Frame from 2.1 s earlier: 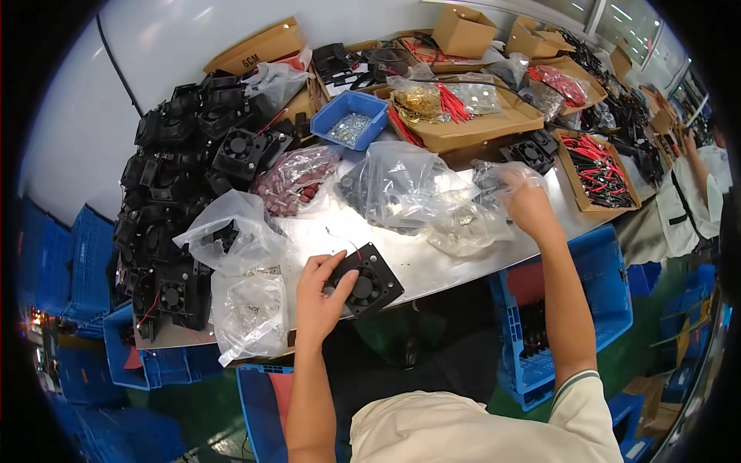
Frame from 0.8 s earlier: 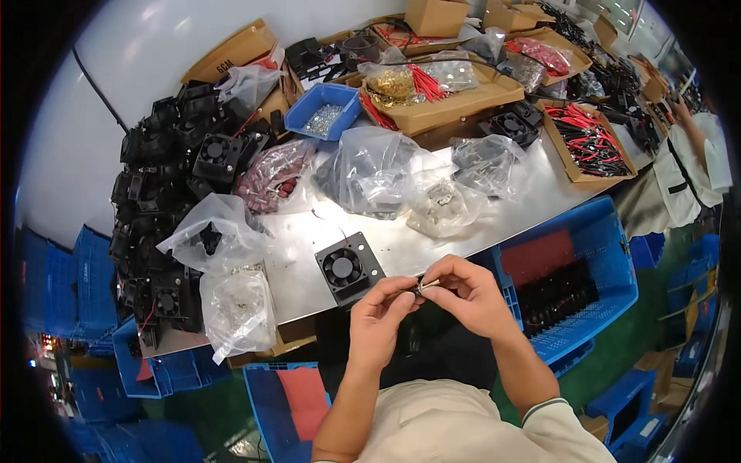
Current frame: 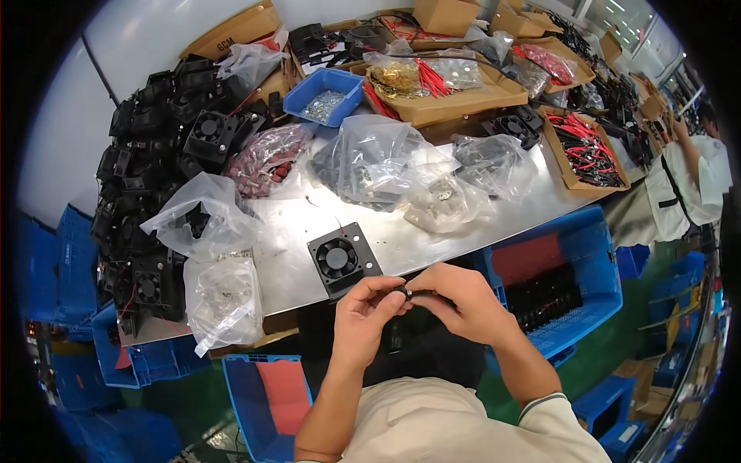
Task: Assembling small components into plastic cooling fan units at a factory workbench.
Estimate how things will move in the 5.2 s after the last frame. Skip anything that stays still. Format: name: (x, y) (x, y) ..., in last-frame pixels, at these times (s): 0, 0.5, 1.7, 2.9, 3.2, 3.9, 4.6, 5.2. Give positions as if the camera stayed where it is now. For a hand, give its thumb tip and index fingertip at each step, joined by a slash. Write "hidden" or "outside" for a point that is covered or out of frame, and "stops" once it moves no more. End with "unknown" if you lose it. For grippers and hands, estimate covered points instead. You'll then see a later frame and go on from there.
black cooling fan unit: (343, 259) (343, 259) (343, 259) (343, 259) (343, 259) (338, 256) (348, 223) (349, 216)
black terminal post with metal stud: (406, 293) (408, 282) (373, 293) (408, 297) (427, 257) hidden hidden hidden
left hand: (399, 296)/(398, 280) (403, 292)/(401, 275) (362, 305)/(360, 289) (391, 296)/(386, 285) (367, 280)/(358, 244) (339, 276)/(329, 235) (354, 271)/(345, 241) (352, 268)/(343, 241)
right hand: (419, 301)/(414, 287) (421, 292)/(415, 277) (426, 250)/(417, 239) (407, 309)/(401, 283) (425, 270)/(422, 247) (368, 273)/(365, 228) (226, 230)/(218, 227) (211, 234)/(211, 230)

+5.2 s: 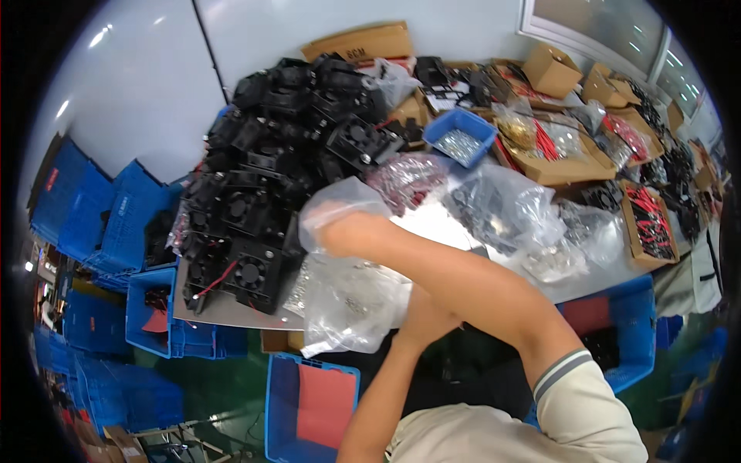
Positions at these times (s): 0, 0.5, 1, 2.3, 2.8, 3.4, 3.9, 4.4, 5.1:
black cooling fan unit: (478, 253) (469, 281) (461, 276) stops
right hand: (331, 238)/(329, 234) (489, 272)/(482, 257) (492, 292)/(489, 283) (556, 261)/(552, 252) (551, 251)/(550, 247) (559, 248)/(557, 241) (487, 281)/(485, 277) (359, 325)/(349, 320) (355, 318)/(349, 312)

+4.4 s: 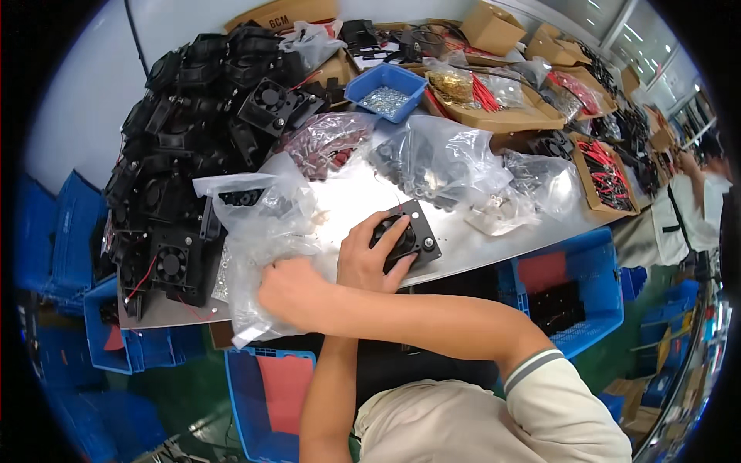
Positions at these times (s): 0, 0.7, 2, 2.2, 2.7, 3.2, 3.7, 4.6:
small metal nut: hidden hidden (431, 242) (432, 241) (432, 242) (433, 240) (433, 241) (414, 240)
left hand: (409, 259)/(407, 219) (405, 257)/(405, 219) (408, 259)/(406, 219) (407, 258)/(405, 218) (410, 259)/(407, 218) (409, 258)/(406, 218) (409, 258)/(406, 218) (396, 256)/(391, 219)
right hand: (294, 303)/(283, 298) (289, 295)/(282, 289) (436, 247)/(437, 236) (438, 246)/(440, 234) (439, 246)/(435, 235) (437, 249)/(436, 230) (445, 259)/(439, 231) (429, 254)/(425, 229)

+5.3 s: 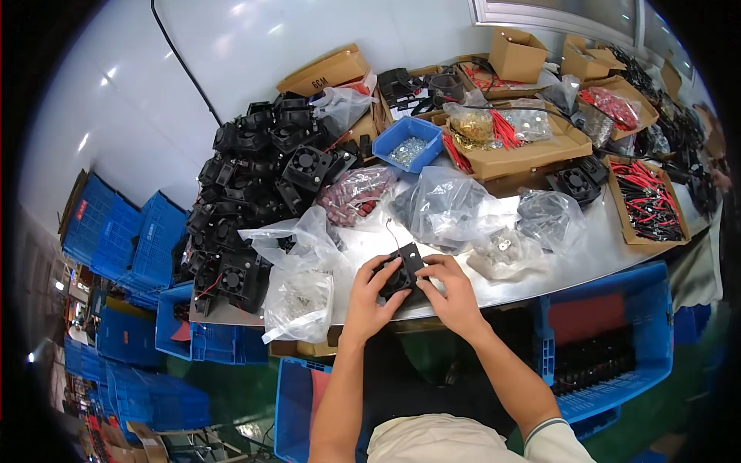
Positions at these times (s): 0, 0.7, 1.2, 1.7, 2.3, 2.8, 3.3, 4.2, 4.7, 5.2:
black cooling fan unit: (401, 273) (399, 271) (400, 270) (403, 269) (405, 268) (404, 272) (377, 277) hidden hidden hidden
left hand: (404, 293)/(398, 261) (403, 289)/(401, 261) (405, 291)/(403, 263) (407, 293)/(405, 263) (407, 293)/(405, 263) (409, 293)/(405, 264) (371, 297)/(384, 264) (303, 83)/(304, 64) (518, 365)/(529, 364) (556, 416)/(562, 438)
right hand: (424, 285)/(420, 272) (425, 286)/(424, 271) (430, 285)/(423, 276) (433, 289)/(429, 271) (427, 288)/(424, 274) (428, 288)/(425, 274) (424, 295)/(435, 271) (415, 294)/(418, 281) (636, 252)/(636, 230) (705, 275)/(704, 263)

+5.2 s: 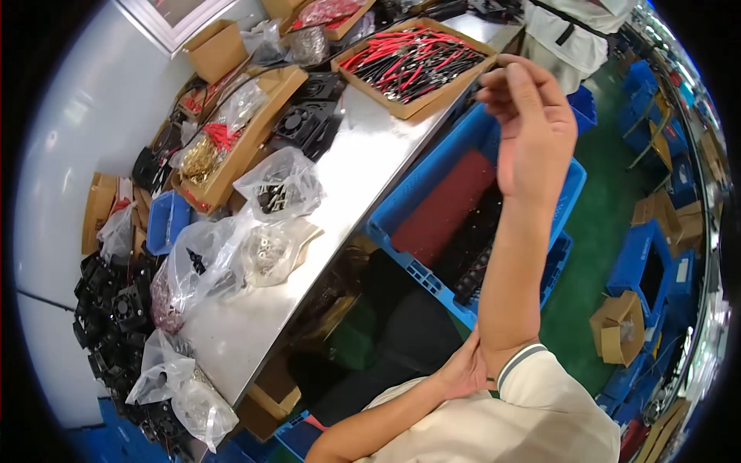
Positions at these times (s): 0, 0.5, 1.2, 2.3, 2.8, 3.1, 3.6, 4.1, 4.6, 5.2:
black cooling fan unit: (300, 124) (299, 123) (269, 351) hidden (262, 369) (262, 365) (257, 361) (249, 360) (243, 355) (239, 348)
left hand: (482, 324)/(513, 332) (389, 366)/(396, 354) (249, 387)/(271, 335) unknown
right hand: (515, 70)/(502, 59) (290, 140)/(301, 91) (299, 373)/(248, 351) outside (287, 418)/(260, 399) outside outside outside (292, 388)/(278, 373) (322, 167)/(313, 160)

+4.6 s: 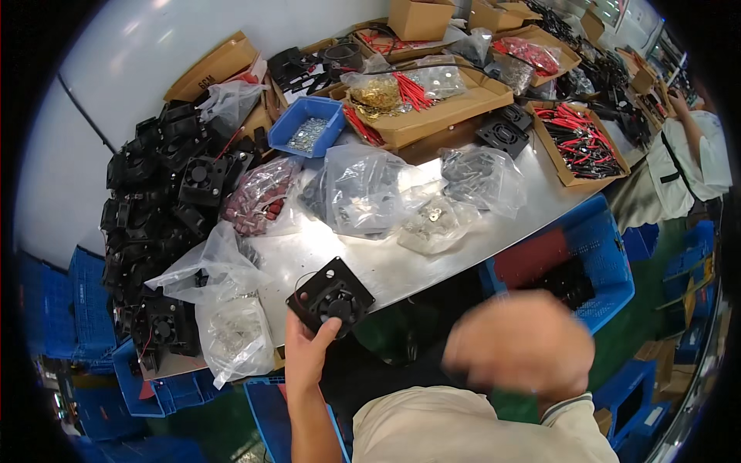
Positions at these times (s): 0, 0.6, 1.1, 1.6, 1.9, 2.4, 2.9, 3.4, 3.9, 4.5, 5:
black terminal post with metal stud: hidden hidden hidden hidden hidden (443, 273) (397, 322) (395, 315) (385, 344) (371, 348) (374, 337)
large clear bag of black parts: (359, 191) (359, 191) (359, 191) (359, 191) (359, 191) (359, 191) (359, 191) (359, 191) (359, 191) (358, 192) (368, 216)
left hand: (333, 316)/(312, 289) (323, 303)/(292, 280) (516, 287)/(527, 259) (530, 364)/(552, 382) (507, 400)/(516, 388) (415, 325)/(411, 296) (389, 327)/(388, 310) (379, 322)/(381, 308) (374, 351)/(373, 336) (361, 355)/(361, 339) (367, 347)/(364, 331)
right hand: (482, 356)/(466, 337) (494, 178)/(487, 167) (498, 172)/(494, 168) (496, 172)/(495, 164) (476, 185)/(480, 180) (457, 282)/(457, 265) (409, 326)/(404, 314) (426, 222)/(417, 211) (378, 199)/(362, 191) (393, 188)/(370, 176) (413, 215)/(397, 212)

